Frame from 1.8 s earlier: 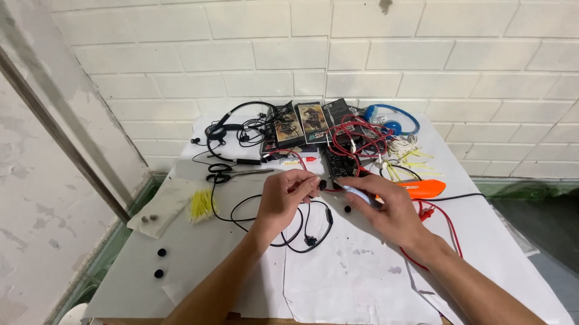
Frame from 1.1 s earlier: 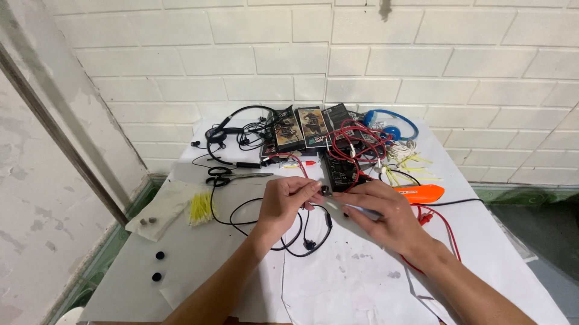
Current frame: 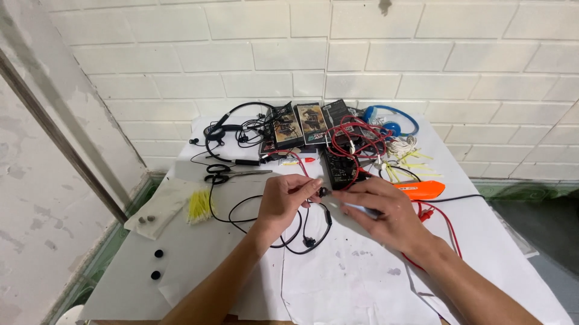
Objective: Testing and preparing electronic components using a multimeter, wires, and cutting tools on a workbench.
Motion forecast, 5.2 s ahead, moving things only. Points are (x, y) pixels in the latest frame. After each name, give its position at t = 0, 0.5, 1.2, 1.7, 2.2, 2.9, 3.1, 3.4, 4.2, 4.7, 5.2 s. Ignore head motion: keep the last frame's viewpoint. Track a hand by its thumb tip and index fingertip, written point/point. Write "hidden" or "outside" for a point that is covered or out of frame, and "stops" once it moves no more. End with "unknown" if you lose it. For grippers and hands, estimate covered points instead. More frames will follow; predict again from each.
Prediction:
black wired earphones: (327, 217) (327, 217) (327, 217) (327, 218) (327, 217) (330, 220) (330, 221) (327, 233) (327, 218) stops
light blue glue tube: (364, 210) (360, 214) (363, 210) (364, 206) (364, 204) (362, 178) (361, 184) (367, 179) (351, 185) (356, 197) (360, 204)
left hand: (320, 180)/(318, 187) (320, 180)/(318, 186) (320, 180)/(320, 184) (322, 189)/(326, 173) (330, 203)/(323, 158) (333, 202)/(333, 170) (332, 195)/(332, 176) (340, 207)/(345, 205) (313, 187)/(308, 169) (323, 198)/(314, 162) (325, 200)/(316, 163)
right hand: (343, 208)/(337, 197) (341, 212)/(332, 201) (346, 208)/(335, 197) (344, 204)/(335, 188) (349, 200)/(339, 185) (350, 182)/(355, 164) (345, 192)/(352, 167) (353, 184)/(359, 165) (350, 190)/(341, 169) (347, 196)/(336, 181) (348, 202)/(335, 188)

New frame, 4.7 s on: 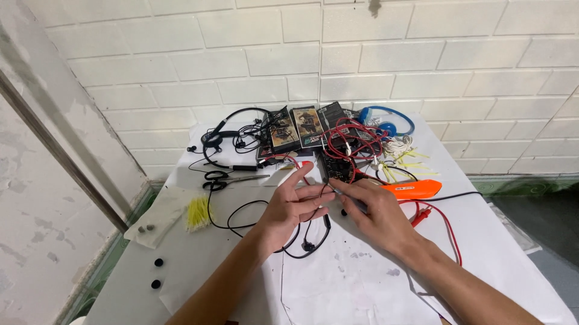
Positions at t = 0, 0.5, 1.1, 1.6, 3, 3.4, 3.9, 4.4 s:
light blue glue tube: (353, 199) (358, 206) (357, 203) (359, 206) (356, 222) (358, 214) (364, 181) (364, 181)
left hand: (321, 201)/(311, 165) (322, 203)/(312, 166) (311, 186)/(316, 162) (282, 164)/(315, 161) (293, 174)/(308, 156) (289, 173)/(308, 154) (306, 183)/(319, 159) (330, 198)/(333, 184)
right hand: (344, 198)/(332, 183) (345, 204)/(332, 190) (345, 198)/(331, 182) (344, 204)/(330, 191) (335, 221)/(321, 211) (341, 213)/(328, 204) (338, 189)/(350, 159) (339, 197)/(356, 162)

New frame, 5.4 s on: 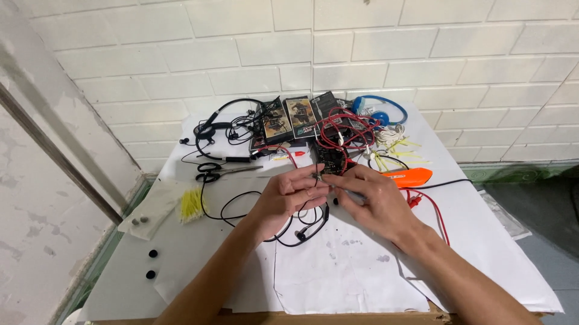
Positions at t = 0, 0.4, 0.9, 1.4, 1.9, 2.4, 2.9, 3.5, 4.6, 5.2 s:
black wired earphones: (326, 213) (326, 211) (325, 212) (325, 212) (325, 214) (326, 213) (313, 224) (330, 218) (329, 216) (331, 221)
light blue glue tube: (355, 196) (355, 191) (351, 200) (349, 201) (351, 207) (351, 208) (328, 193) (335, 185) (352, 175) (351, 180)
left hand: (315, 188)/(323, 167) (316, 197)/(321, 163) (294, 183)/(315, 154) (276, 174)/(310, 150) (271, 173)/(308, 148) (268, 173)/(306, 146) (283, 179)/(315, 146) (289, 162)/(316, 164) (327, 193)/(326, 192) (295, 159)/(316, 163)
right hand: (337, 190)/(325, 178) (342, 185)/(329, 173) (335, 196)/(320, 184) (330, 197)/(318, 185) (328, 204)/(313, 195) (326, 205)/(312, 197) (306, 214)/(309, 208) (310, 203)/(315, 201) (323, 187)/(328, 184) (344, 180)/(329, 159)

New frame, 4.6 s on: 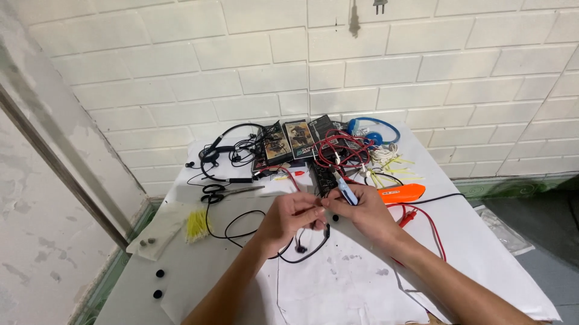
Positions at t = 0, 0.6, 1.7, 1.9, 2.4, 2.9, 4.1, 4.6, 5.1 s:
black wired earphones: (327, 231) (329, 236) (334, 256) (331, 259) (328, 261) (329, 257) stops
light blue glue tube: (346, 191) (346, 196) (354, 199) (356, 200) (358, 206) (356, 210) (353, 217) (354, 208) (355, 221)
left hand: (324, 209)/(324, 208) (294, 177)/(314, 181) (319, 218)/(320, 181) (318, 220)/(320, 181) (318, 219)/(322, 179) (297, 198)/(319, 177) (285, 193)/(310, 172) (289, 199)/(315, 178) (281, 193)/(312, 174)
right hand: (320, 203)/(325, 200) (339, 196)/(324, 177) (342, 196)/(326, 183) (342, 198)/(327, 186) (343, 203)/(327, 191) (341, 208)/(326, 199) (338, 216)/(319, 207) (336, 204)/(321, 192) (339, 223)/(321, 218)

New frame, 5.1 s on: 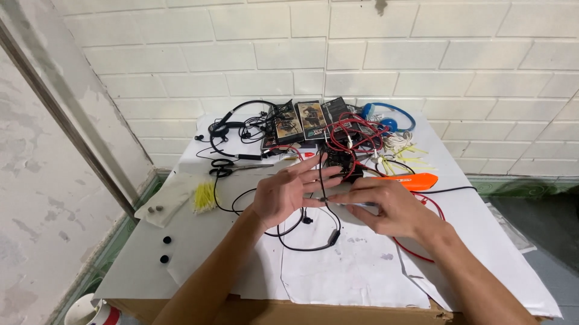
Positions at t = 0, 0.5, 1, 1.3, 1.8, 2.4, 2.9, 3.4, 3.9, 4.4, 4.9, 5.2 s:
black wired earphones: (334, 237) (334, 235) (339, 250) (343, 257) (339, 215) (322, 205) (282, 104) (299, 146) (313, 187) (334, 173) (337, 164) (340, 174)
light blue glue tube: (366, 206) (370, 210) (374, 163) (388, 156) (392, 110) (378, 134) (427, 163) (409, 147) (369, 161) hidden hidden hidden
left hand: (294, 172)/(326, 156) (290, 166)/(323, 152) (311, 183)/(347, 172) (325, 194)/(362, 180) (342, 212)/(366, 187) (338, 185)/(342, 167) (296, 60)/(323, 33) (321, 95)/(330, 84) (319, 173)/(322, 154) (331, 162)/(332, 140) (283, 128)/(329, 128) (291, 130)/(337, 142)
right hand: (349, 207)/(331, 200) (351, 208)/(337, 205) (334, 165)/(351, 182) (347, 160)/(377, 169) (360, 119)/(388, 128) (377, 134)/(371, 154) (444, 176)/(422, 195) (420, 161)/(398, 167) (361, 161)/(344, 141) (358, 156)/(340, 138) (363, 138)/(339, 121) (363, 145)/(337, 138)

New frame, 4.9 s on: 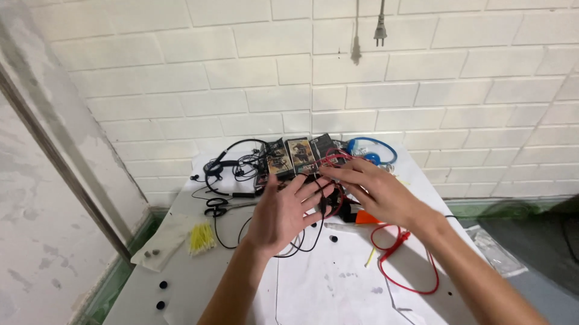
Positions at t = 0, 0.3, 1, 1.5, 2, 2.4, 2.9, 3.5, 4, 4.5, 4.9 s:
black wired earphones: (323, 205) (326, 216) (326, 221) (317, 213) (311, 210) (309, 207) (309, 208) (304, 207) (309, 223) (319, 234) (313, 202)
light blue glue tube: hidden hidden hidden hidden hidden hidden hidden hidden (331, 200) (319, 192) (326, 155)
left hand: (272, 173)/(314, 171) (278, 177)/(321, 185) (277, 180)/(321, 183) (260, 172)/(309, 175) (253, 174)/(299, 172) (255, 174)/(299, 172) (256, 175)/(298, 172) (251, 175)/(291, 165) (260, 179)/(295, 171) (284, 184)/(309, 190) (303, 193)/(328, 205)
right hand: (344, 182)/(321, 167) (345, 187)/(321, 182) (359, 201)/(329, 200) (355, 216)/(326, 206) (348, 231)/(320, 220) (340, 210)/(317, 201) (341, 217)/(316, 206) (342, 234)/(317, 226) (343, 216)/(330, 200) (304, 206)/(319, 165) (315, 169)/(331, 145)

